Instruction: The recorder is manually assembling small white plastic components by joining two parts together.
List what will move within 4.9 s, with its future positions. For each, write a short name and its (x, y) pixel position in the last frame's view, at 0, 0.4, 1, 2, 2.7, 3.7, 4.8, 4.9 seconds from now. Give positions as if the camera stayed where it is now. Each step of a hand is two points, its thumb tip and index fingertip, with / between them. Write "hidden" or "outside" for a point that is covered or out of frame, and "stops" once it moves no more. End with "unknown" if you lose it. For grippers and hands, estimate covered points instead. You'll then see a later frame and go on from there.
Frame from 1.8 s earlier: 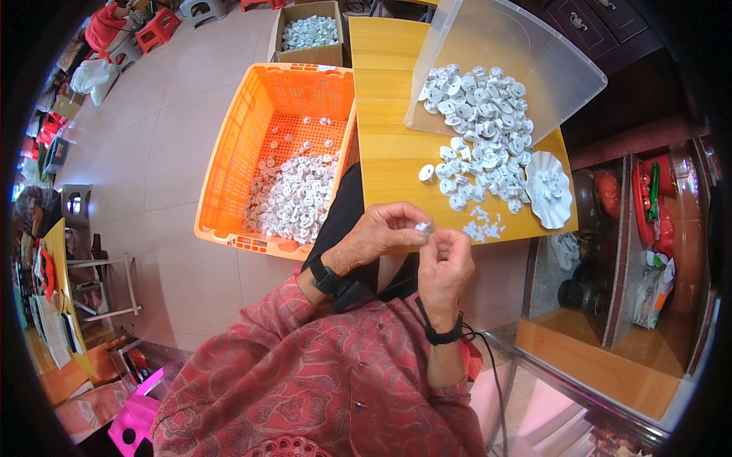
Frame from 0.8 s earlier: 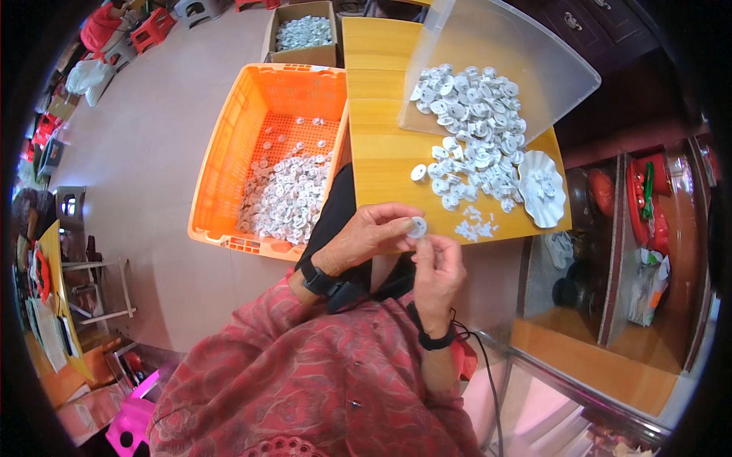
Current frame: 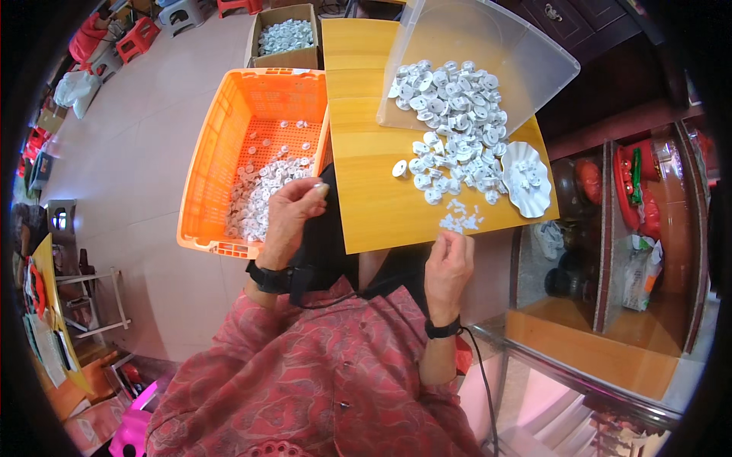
white plastic disc: (399, 168) (399, 168) (399, 168) (400, 211) (390, 213) (399, 219) stops
small white plastic pin: hidden hidden (420, 229) (419, 221) (405, 220) (408, 224) hidden hidden
left hand: (321, 189)/(322, 184) (281, 195)/(277, 195) (376, 172)/(373, 155) (389, 212)/(400, 197) (394, 221)/(398, 207) (392, 225)/(406, 203) (392, 221)/(406, 212) (392, 221)/(406, 213)
right hand: (439, 237)/(444, 233) (441, 242)/(444, 225) (422, 245)/(423, 233) (422, 229)/(422, 227) (407, 225)/(409, 226) (410, 229)/(414, 229) (403, 232)/(407, 229) (403, 232)/(407, 230)

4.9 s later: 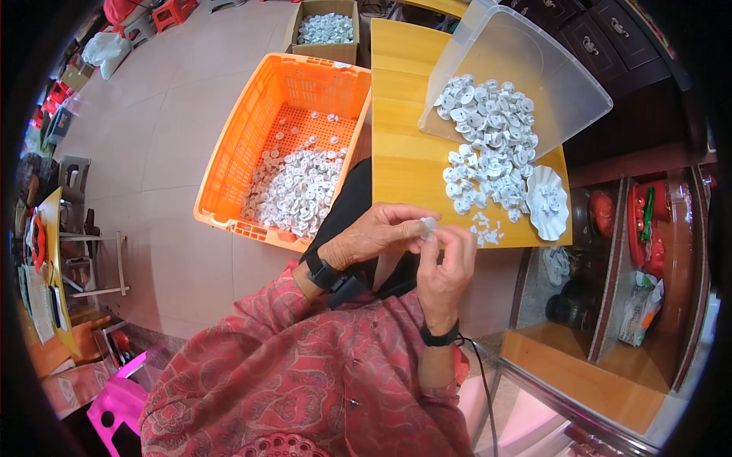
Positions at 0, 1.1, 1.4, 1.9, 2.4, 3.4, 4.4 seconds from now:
white plastic disc: (428, 226) (426, 227) (423, 222) (342, 181) (354, 184) hidden hidden
left hand: (422, 224)/(436, 218) (423, 223)/(435, 224) (416, 214)/(431, 215) (336, 176)/(342, 174) (351, 183)/(354, 176) (386, 221)/(391, 215) (428, 224)/(430, 219)
right hand: (432, 237)/(437, 235) (433, 231)/(435, 230) (439, 230)/(442, 228) (504, 263)/(506, 254) (608, 449)/(606, 443) outside unknown

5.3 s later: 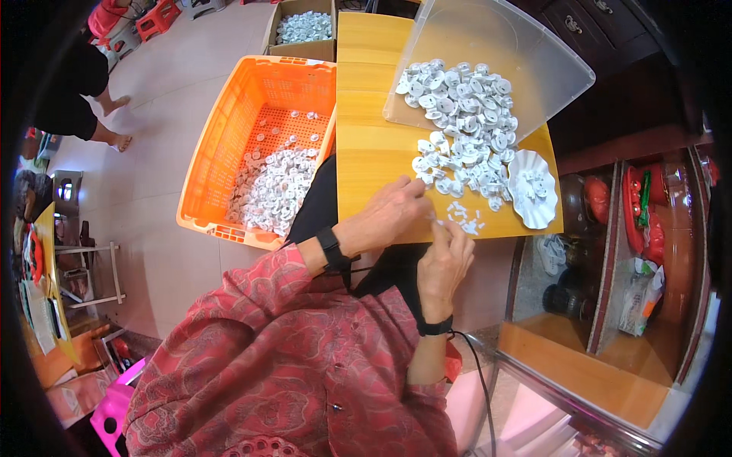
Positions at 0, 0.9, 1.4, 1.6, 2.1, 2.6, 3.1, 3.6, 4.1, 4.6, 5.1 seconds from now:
white plastic disc: hidden (395, 207) (392, 213) (392, 213) (396, 219) (395, 218) (392, 220) (391, 219) (389, 222) (295, 171) hidden
left hand: (413, 217)/(425, 208) (390, 213)/(393, 200) (381, 206)/(397, 200) (380, 206)/(397, 199) (382, 212)/(401, 204) (382, 211)/(402, 206) (384, 213)/(402, 209) (387, 214)/(402, 210) (384, 214)/(400, 211) (293, 167)/(297, 166) (363, 171)/(362, 161)
right hand: (439, 240)/(440, 221) (415, 248)/(422, 230) (416, 247)/(419, 236) (419, 244)/(423, 241) (412, 230)/(413, 229) (410, 228)/(413, 229) (404, 231)/(409, 229) (401, 230)/(408, 227) (399, 230)/(403, 227) (431, 241)/(435, 235) (434, 246)/(439, 227)

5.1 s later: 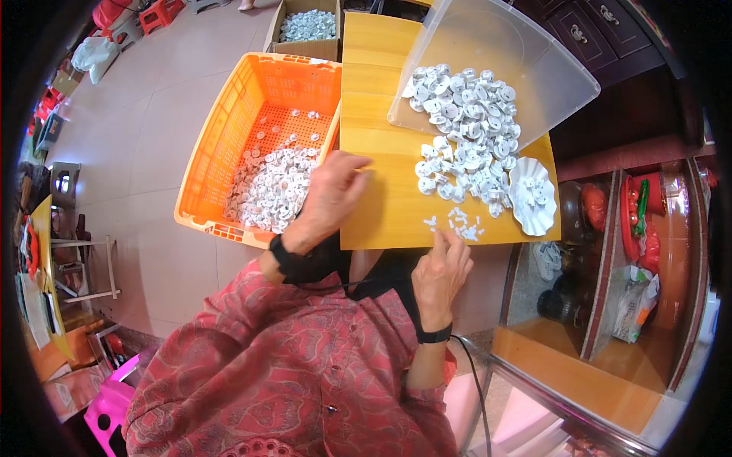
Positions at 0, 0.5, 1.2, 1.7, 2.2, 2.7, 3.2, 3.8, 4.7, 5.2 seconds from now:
white plastic disc: (427, 185) hidden hidden (412, 206) (400, 219) (398, 224) (396, 227) (392, 222) hidden hidden
small white plastic pin: (433, 230) (425, 243) (432, 233) (425, 227) (409, 225) hidden hidden hidden hidden hidden
left hand: (364, 174)/(363, 163) (425, 191)/(429, 185) (423, 196)/(425, 187) (403, 201)/(413, 197) (387, 211)/(404, 209) (386, 213)/(402, 213) (390, 217)/(400, 219) (382, 209)/(395, 215) (287, 171)/(286, 171) (375, 165)/(375, 161)
right hand: (432, 250)/(438, 231) (431, 249)/(432, 244) (431, 240)/(436, 236) (423, 236)/(427, 235) (409, 233)/(415, 234) (405, 236)/(413, 237) (402, 235)/(408, 236) (400, 233)/(406, 233) (426, 239)/(426, 221) (420, 247)/(422, 224)

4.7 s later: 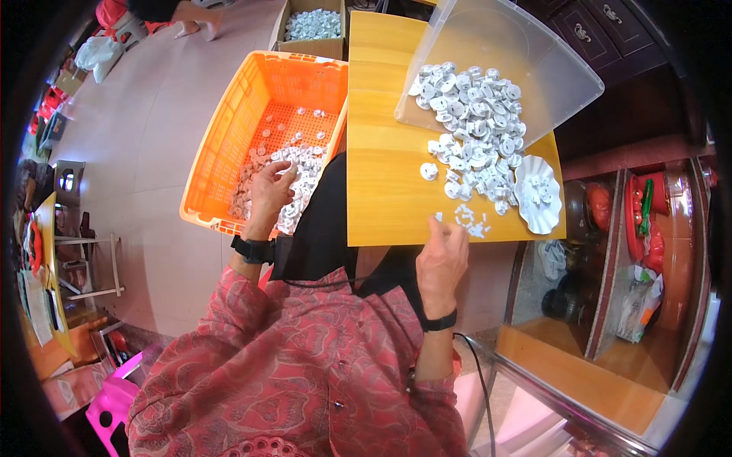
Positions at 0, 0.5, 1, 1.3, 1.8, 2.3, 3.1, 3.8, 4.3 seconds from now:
white plastic disc: (429, 171) (429, 171) (431, 174) (422, 185) (403, 207) (398, 220) stops
small white plastic pin: hidden hidden (427, 223) (422, 225) (415, 224) (407, 221) hidden hidden hidden
left hand: (296, 167)/(294, 168) (384, 162)/(384, 157) (426, 177)/(428, 170) (419, 181)/(418, 172) (392, 201)/(406, 196) (384, 213)/(401, 204) (390, 223)/(404, 216) stops
right hand: (434, 236)/(434, 218) (428, 244)/(430, 221) (432, 245)/(435, 223) (427, 247)/(430, 228) (420, 246)/(423, 242) (412, 230)/(414, 224) (407, 230)/(417, 225) (407, 229)/(412, 231) (405, 229)/(407, 232)

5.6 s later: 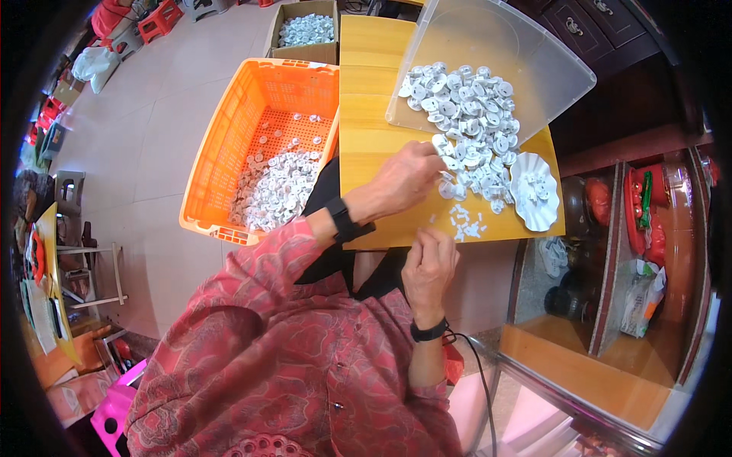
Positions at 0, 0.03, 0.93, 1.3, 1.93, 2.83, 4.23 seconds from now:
small white plastic pin: hidden hidden (422, 234) hidden hidden (396, 217) hidden
left hand: (433, 174)/(440, 168) (437, 176)/(445, 170) (415, 192)/(426, 187) (397, 202)/(410, 195) (383, 208)/(395, 201) (375, 200)/(395, 199) (381, 208)/(395, 208)
right hand: (417, 242)/(419, 230) (418, 242)/(420, 231) (430, 248)/(431, 232) (421, 249)/(424, 237) (411, 235)/(410, 226) (398, 222)/(407, 214) (396, 218)/(405, 214)

